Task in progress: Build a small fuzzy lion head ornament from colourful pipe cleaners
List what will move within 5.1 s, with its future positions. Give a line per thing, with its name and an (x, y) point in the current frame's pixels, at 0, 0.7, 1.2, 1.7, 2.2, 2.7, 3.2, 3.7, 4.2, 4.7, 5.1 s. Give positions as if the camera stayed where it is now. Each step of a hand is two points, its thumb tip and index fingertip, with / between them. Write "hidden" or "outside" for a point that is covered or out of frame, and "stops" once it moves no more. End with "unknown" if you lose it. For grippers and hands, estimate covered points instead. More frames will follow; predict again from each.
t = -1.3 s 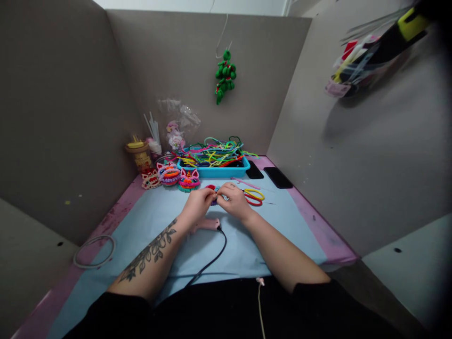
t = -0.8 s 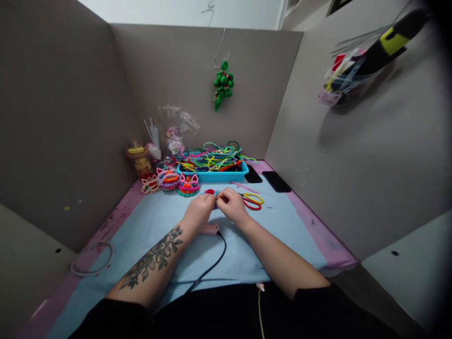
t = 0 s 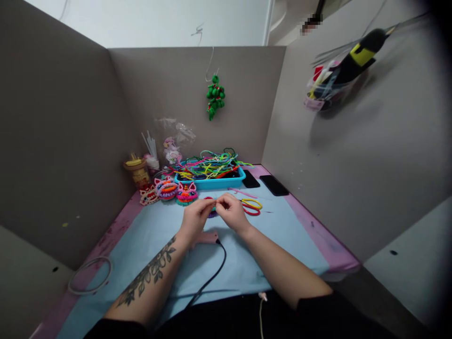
short thin metal wire: hidden hidden (231, 189) (226, 195) (217, 197) (212, 204) (211, 204) (211, 204) (214, 203) (213, 201) (215, 199)
left hand: (212, 205)/(216, 203) (209, 201)/(211, 201) (208, 200)/(209, 200) (203, 199)/(205, 199) (202, 199)/(204, 199) (204, 201)/(206, 199) (206, 199)/(206, 199) (209, 200)/(209, 201) (214, 205)/(215, 204) (203, 199)/(202, 203) (188, 197)/(183, 192)
right hand: (218, 205)/(218, 209) (224, 199)/(221, 203) (236, 192)/(231, 191) (232, 195)/(225, 195) (222, 198)/(219, 192) (217, 204)/(213, 207) (217, 204)/(214, 208) (216, 206)/(213, 209) (218, 202)/(216, 205) (218, 202)/(218, 205) (219, 202)/(218, 202)

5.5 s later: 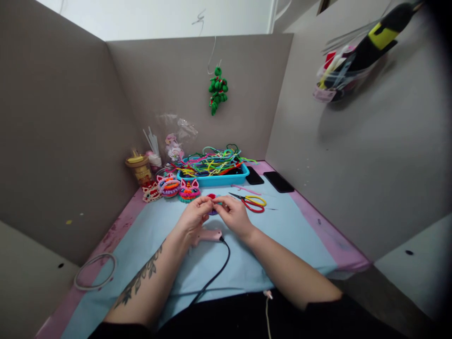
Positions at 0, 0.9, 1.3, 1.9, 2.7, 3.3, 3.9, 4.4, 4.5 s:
right hand: (216, 205)/(212, 203) (218, 205)/(215, 207) (218, 207)/(216, 209) (225, 198)/(221, 199) (241, 193)/(237, 188) (213, 203)/(212, 205) (215, 202)/(216, 206) stops

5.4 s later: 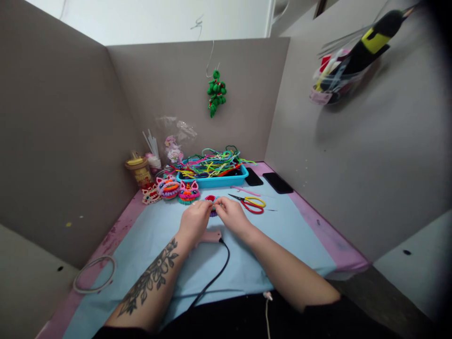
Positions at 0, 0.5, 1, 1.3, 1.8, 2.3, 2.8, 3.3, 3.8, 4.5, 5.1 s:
short thin metal wire: (213, 202) (213, 202) (213, 203) (214, 204) (214, 204) (213, 205) (214, 204) (214, 205) (214, 204) (216, 201) (200, 197)
left hand: (211, 208)/(213, 207) (208, 208)/(214, 209) (210, 207)/(214, 210) (211, 207)/(215, 211) (213, 207)/(214, 213) (214, 206)/(213, 215) (216, 205)/(213, 213) (214, 202)/(211, 211) (215, 202)/(213, 210) (212, 204)/(211, 205) (203, 195)/(201, 199)
right hand: (217, 206)/(214, 207) (213, 206)/(214, 209) (213, 208)/(214, 210) (215, 209)/(216, 211) (215, 209)/(216, 212) (215, 211)/(217, 214) (216, 207)/(218, 210) (215, 205)/(214, 203) (217, 205)/(216, 208) (224, 199)/(221, 203) unknown

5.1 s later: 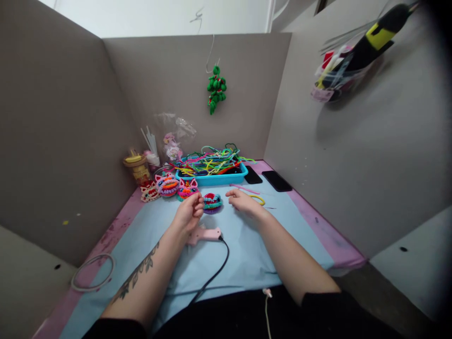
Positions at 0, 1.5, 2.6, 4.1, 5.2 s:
short thin metal wire: (200, 195) (210, 201) (210, 200) (213, 204) (211, 204)
left hand: (203, 193)/(201, 197) (205, 197)/(203, 195) (207, 199)/(204, 197) (201, 203)/(198, 188) (201, 203)/(197, 192)

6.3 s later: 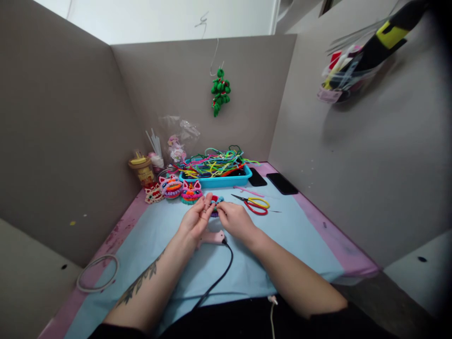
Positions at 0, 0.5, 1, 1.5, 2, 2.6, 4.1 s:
left hand: (203, 203)/(203, 194) (203, 202)/(203, 194) (203, 202)/(203, 193) (204, 203)/(203, 193) (208, 199)/(207, 193) (213, 202)/(214, 199) (194, 199)/(196, 196)
right hand: (219, 209)/(215, 212) (219, 210)/(214, 210) (219, 209)/(215, 211) (219, 209)/(215, 211) (220, 206)/(216, 209) (219, 207)/(217, 205) (230, 198)/(224, 198)

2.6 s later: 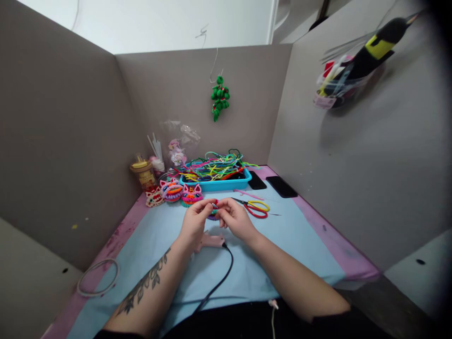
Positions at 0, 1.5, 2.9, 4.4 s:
teal, red and purple pipe-cleaner lion head: (215, 210) (215, 210) (213, 193) (174, 184)
pink hot glue gun: (209, 241) (209, 241) (209, 241) (198, 240)
short thin metal wire: (215, 206) hidden hidden (220, 218)
left hand: (213, 205)/(214, 202) (195, 202)/(197, 199) (210, 197)/(209, 192) (173, 192)/(169, 181)
right hand: (219, 210)/(217, 208) (230, 201)/(225, 201) (225, 196)/(225, 198) (204, 249)/(203, 235)

